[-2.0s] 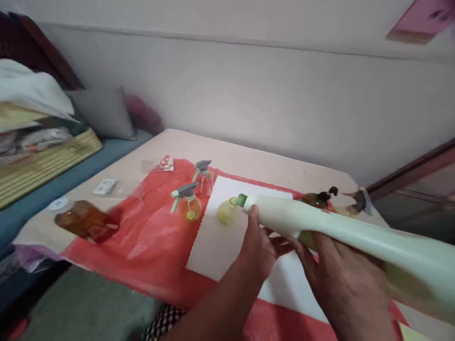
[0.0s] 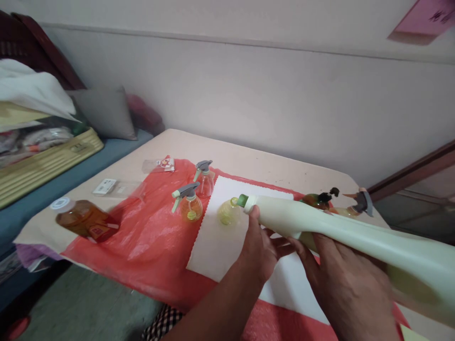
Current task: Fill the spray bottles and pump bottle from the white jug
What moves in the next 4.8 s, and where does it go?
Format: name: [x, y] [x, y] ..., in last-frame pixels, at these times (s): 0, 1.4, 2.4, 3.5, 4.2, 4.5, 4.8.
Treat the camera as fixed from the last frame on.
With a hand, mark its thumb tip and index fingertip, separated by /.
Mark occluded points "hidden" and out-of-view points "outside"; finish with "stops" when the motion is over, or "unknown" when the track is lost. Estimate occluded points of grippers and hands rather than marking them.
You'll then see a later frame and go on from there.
right hand: [298, 235]/[310, 216] [297, 235]/[311, 216] [296, 236]/[309, 215] [288, 237]/[309, 218] stops

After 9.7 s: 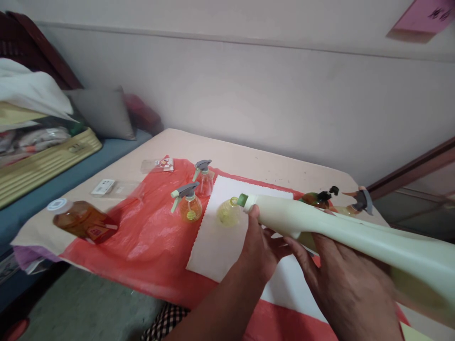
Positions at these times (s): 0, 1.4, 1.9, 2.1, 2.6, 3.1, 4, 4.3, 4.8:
white detergent jug: [348, 241] [350, 241] [350, 242] [350, 241] [349, 241] [349, 241] [293, 207] [288, 203] [287, 205]
left hand: [255, 204]/[280, 208] [254, 204]/[279, 208] [254, 205]/[281, 209] [255, 204]/[280, 208] [255, 204]/[281, 208] [256, 204]/[279, 208] [280, 207]/[258, 191] [277, 213]/[262, 198] [273, 216]/[256, 194]
right hand: [290, 237]/[309, 214] [291, 237]/[310, 215] [290, 237]/[309, 215] [290, 237]/[309, 214] [291, 238]/[308, 215] [291, 237]/[310, 213] [286, 225]/[292, 215] [282, 221]/[289, 203] [289, 226]/[287, 208]

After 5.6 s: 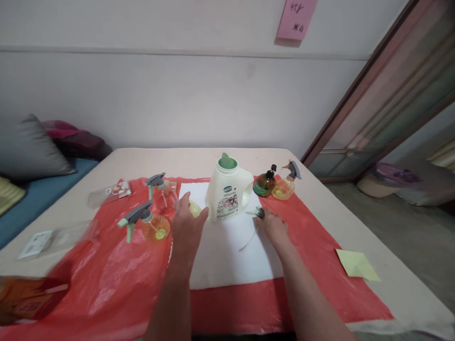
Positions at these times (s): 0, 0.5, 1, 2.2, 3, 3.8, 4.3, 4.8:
yellow spray bottle: [195, 209] [195, 209] [199, 214] [249, 231] [247, 225] [248, 227] [254, 232] [262, 247]
grey and green spray head: [258, 213] [266, 208] [341, 197] hidden [261, 205] [257, 209] hidden [307, 194]
left hand: [205, 207]/[192, 193] [194, 211]/[178, 192] [202, 220]/[194, 207] [247, 244]/[246, 216] [246, 232]/[241, 208] [250, 228]/[244, 211] [266, 247]/[244, 208] [275, 247]/[242, 209]
right hand: [259, 218]/[264, 209] [262, 213]/[267, 205] [314, 194]/[331, 186] [278, 213]/[304, 180] [250, 214]/[257, 202] [247, 210]/[252, 203] [261, 217]/[254, 208] [265, 211]/[255, 210]

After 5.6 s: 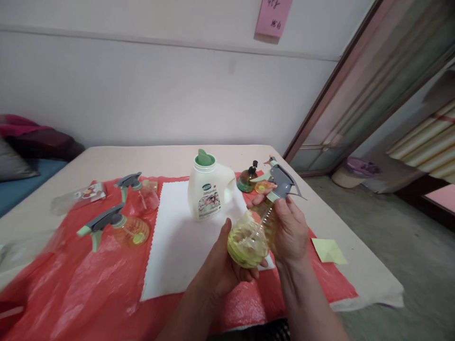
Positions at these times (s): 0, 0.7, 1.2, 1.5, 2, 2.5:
yellow spray bottle: [251, 239] [259, 230] [257, 225] [255, 223] [253, 221] [246, 223]
grey and green spray head: [282, 181] [292, 180] [292, 182] [290, 181] [291, 181] [282, 177]
left hand: [228, 217]/[263, 242] [235, 222]/[251, 226] [255, 240]/[237, 213] [261, 245]/[242, 217] [253, 236]/[242, 215] [248, 229]/[239, 216]
right hand: [277, 197]/[268, 193] [294, 193]/[280, 192] [291, 191]/[278, 190] [290, 191]/[276, 190] [290, 190]/[276, 190] [284, 188]/[271, 189]

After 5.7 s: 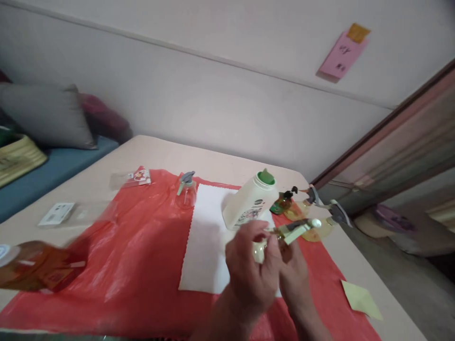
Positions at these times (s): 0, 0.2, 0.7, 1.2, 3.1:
yellow spray bottle: [267, 248] [276, 232] [291, 269] [284, 257] [204, 226]
grey and green spray head: [296, 230] [320, 213] [343, 233] [328, 236] [272, 239]
left hand: [268, 239]/[266, 223] [285, 253]/[269, 211] [321, 286]/[300, 258] [303, 265]/[278, 239] [222, 225]/[208, 204]
right hand: [265, 244]/[270, 230] [285, 231]/[287, 215] [335, 234]/[310, 236] [324, 231]/[308, 233] [271, 244]/[281, 251]

